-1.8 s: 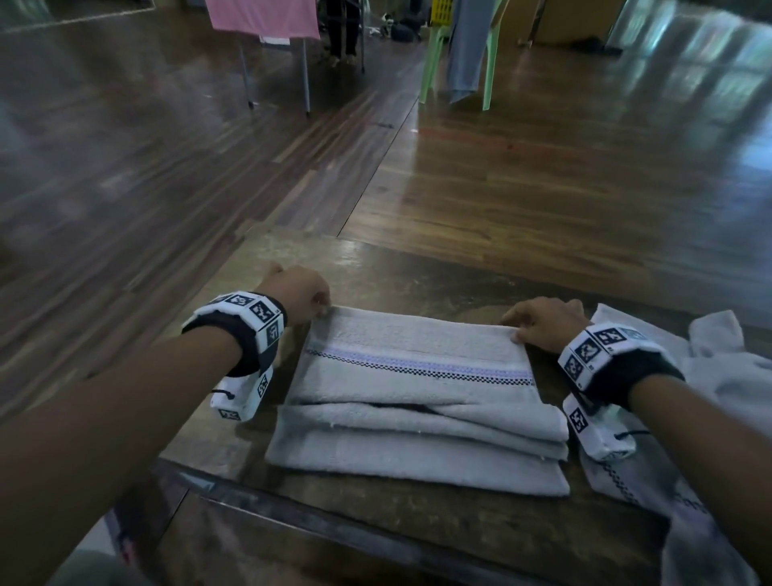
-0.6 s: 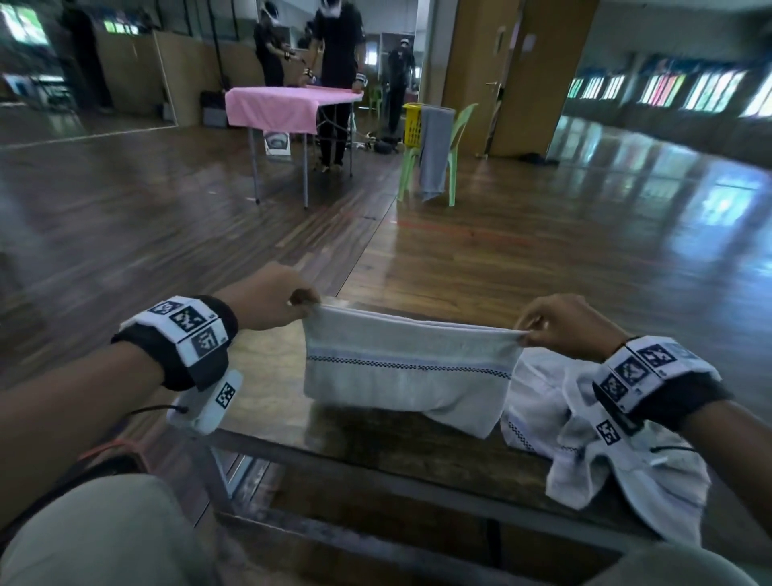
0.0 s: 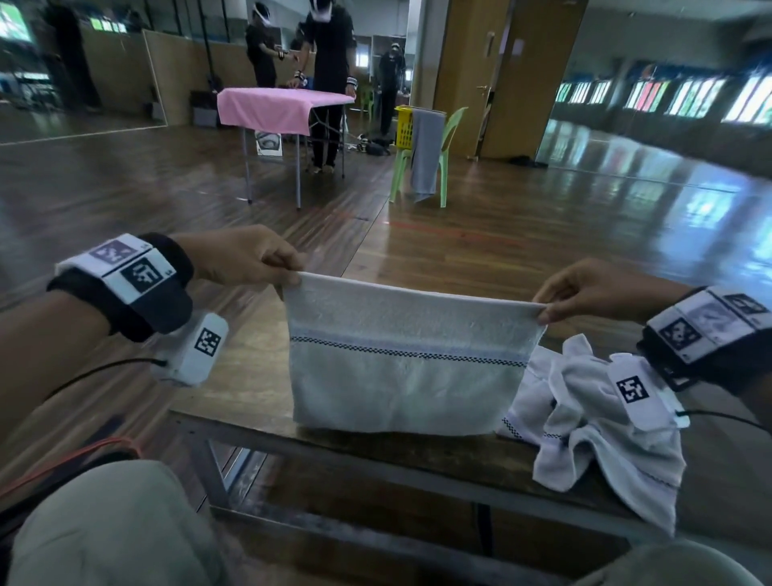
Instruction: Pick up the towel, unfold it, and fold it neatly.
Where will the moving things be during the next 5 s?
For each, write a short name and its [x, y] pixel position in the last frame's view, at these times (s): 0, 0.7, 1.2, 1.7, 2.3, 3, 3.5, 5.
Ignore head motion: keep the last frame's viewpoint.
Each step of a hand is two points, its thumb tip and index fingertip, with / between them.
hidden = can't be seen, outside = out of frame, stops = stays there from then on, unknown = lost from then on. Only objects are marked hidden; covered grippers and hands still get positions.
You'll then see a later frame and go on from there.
white towel with checkered stripe: [408, 360] [407, 292] [393, 418] [393, 393] [394, 397] [391, 411] [388, 394] [392, 395]
left hand: [299, 283]/[304, 285] [301, 272]/[307, 267] [297, 427]/[299, 425] [311, 355]/[316, 355] [322, 357]/[322, 358] [317, 368]/[319, 366] [314, 345]/[319, 344] [304, 416]/[306, 420]
right hand: [538, 321]/[532, 314] [500, 296]/[500, 296] [492, 450]/[490, 446] [466, 361]/[463, 361] [461, 364]/[454, 370] [459, 379]/[454, 381] [465, 369]/[461, 370] [487, 435]/[476, 437]

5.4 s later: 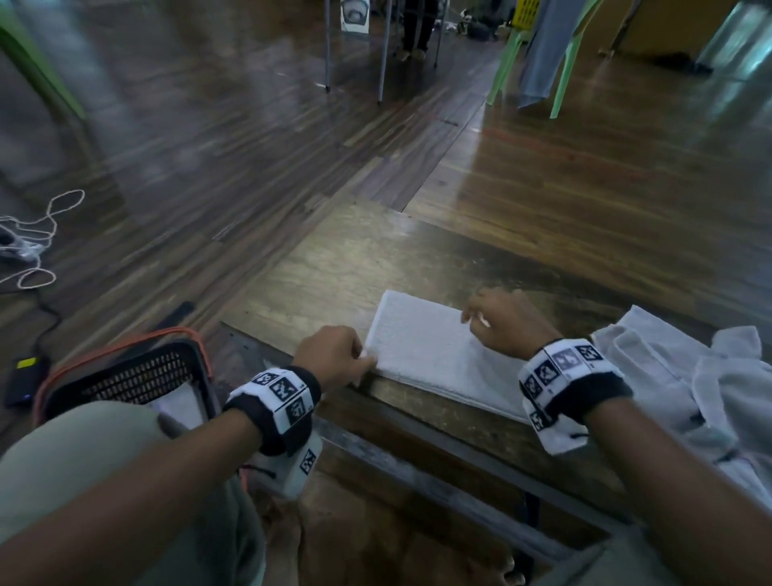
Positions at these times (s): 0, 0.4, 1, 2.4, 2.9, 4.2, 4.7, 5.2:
white towel with checkered stripe: [446, 354] [429, 360] [424, 337] [455, 348] [456, 347] [493, 412] stops
left hand: [375, 354]/[353, 359] [375, 354]/[351, 359] [359, 293]/[351, 286] [471, 415]/[474, 404] [480, 399]/[481, 393] [462, 351]/[460, 352] [464, 342]/[459, 343] [451, 345]/[455, 345]
right hand: [473, 319]/[463, 321] [393, 291]/[389, 282] [413, 248]/[413, 241] [504, 340]/[502, 336] [514, 340]/[509, 339] [525, 364]/[521, 359] [528, 355]/[526, 357] [523, 358]/[517, 357]

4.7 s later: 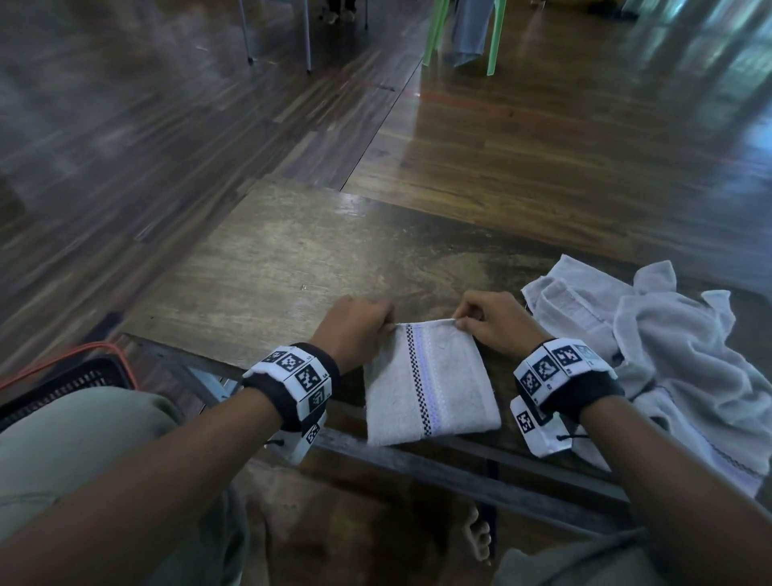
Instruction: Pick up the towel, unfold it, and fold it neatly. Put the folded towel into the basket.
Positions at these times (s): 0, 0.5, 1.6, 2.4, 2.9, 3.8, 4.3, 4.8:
white towel with checkered stripe: [428, 381] [428, 378] [425, 376] [421, 367] [414, 370] outside outside [35, 496]
left hand: [392, 317]/[388, 318] [381, 321]/[386, 321] [362, 338]/[360, 315] [381, 349]/[364, 347] [372, 361]/[365, 352] outside outside outside
right hand: [459, 320]/[457, 322] [455, 323]/[450, 323] [471, 333]/[471, 331] [459, 357]/[461, 372] [455, 368]/[455, 358] [42, 234]/[69, 216] outside [62, 459]/[67, 467]

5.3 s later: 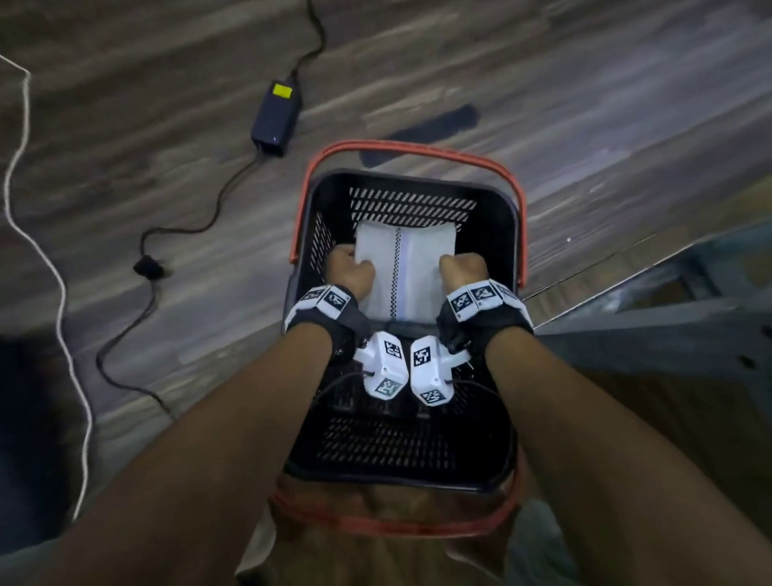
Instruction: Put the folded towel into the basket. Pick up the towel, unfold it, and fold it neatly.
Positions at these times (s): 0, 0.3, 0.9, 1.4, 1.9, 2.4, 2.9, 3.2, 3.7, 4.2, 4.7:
left hand: [364, 265]/[362, 252] [361, 268]/[357, 257] [378, 258]/[372, 225] [386, 265]/[376, 235] [376, 281]/[366, 282] unknown
right hand: [446, 264]/[444, 275] [442, 267]/[442, 271] [420, 275]/[430, 242] [418, 277]/[437, 247] [450, 305]/[460, 293] unknown

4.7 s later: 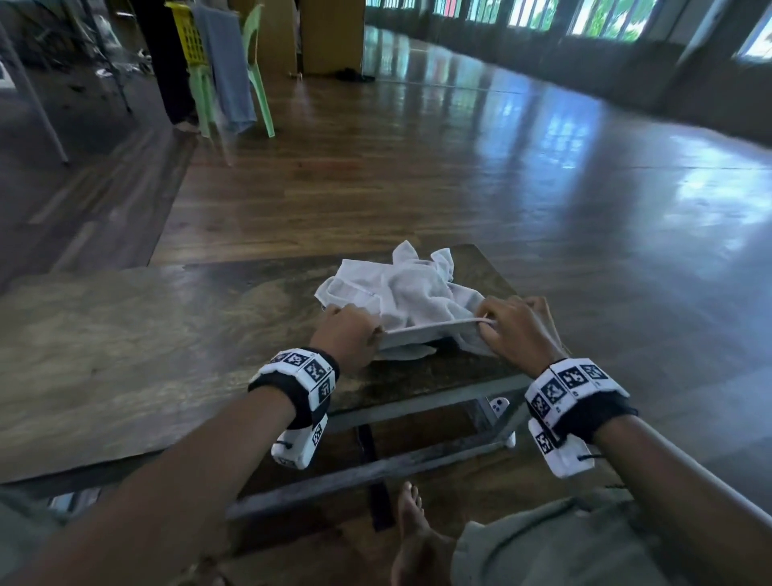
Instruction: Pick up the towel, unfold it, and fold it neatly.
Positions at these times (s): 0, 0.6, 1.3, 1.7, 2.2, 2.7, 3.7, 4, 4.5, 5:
white towel with checkered stripe: [428, 314] hidden outside outside outside [93, 188] [134, 343] [116, 322] [83, 361] [85, 372]
left hand: [375, 334]/[371, 342] [338, 279]/[348, 288] unknown
right hand: [481, 324]/[479, 322] [547, 307]/[541, 311] outside unknown

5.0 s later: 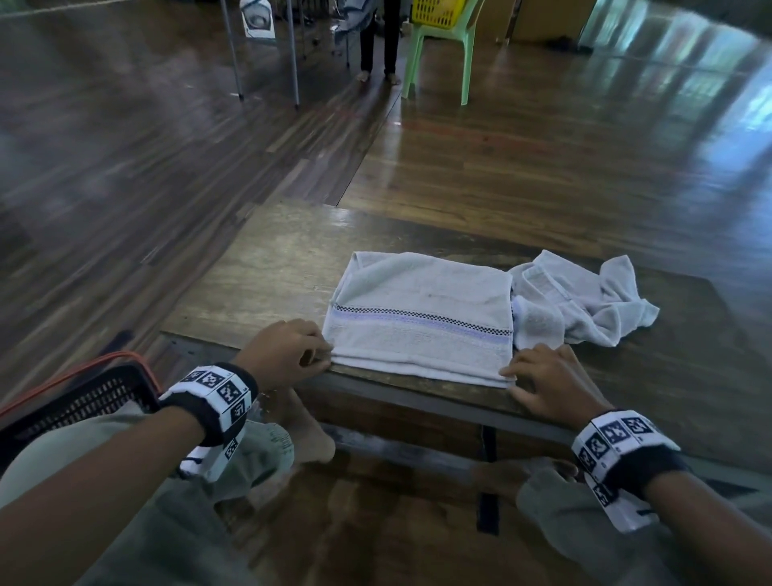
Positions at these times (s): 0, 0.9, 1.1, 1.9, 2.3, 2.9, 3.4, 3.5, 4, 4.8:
white towel with checkered stripe: [420, 318] [422, 311] [436, 320] [430, 315] [416, 337] [411, 337] [414, 331] [414, 335] [413, 336] [413, 347]
left hand: [328, 366]/[330, 351] [318, 332]/[316, 332] [320, 276]/[319, 277] [312, 180]/[313, 171] [321, 294]/[319, 290] [311, 351]/[312, 351] [317, 304]/[315, 304] [310, 343]/[312, 343] [310, 372]/[315, 359] [304, 349]/[303, 342]
right hand: [508, 394]/[503, 379] [531, 373]/[525, 361] [560, 322]/[557, 312] [589, 219]/[588, 213] [540, 322]/[533, 314] [502, 381]/[496, 376] [524, 334]/[519, 325] [519, 377]/[510, 366] [505, 401]/[501, 384] [526, 376]/[522, 372]

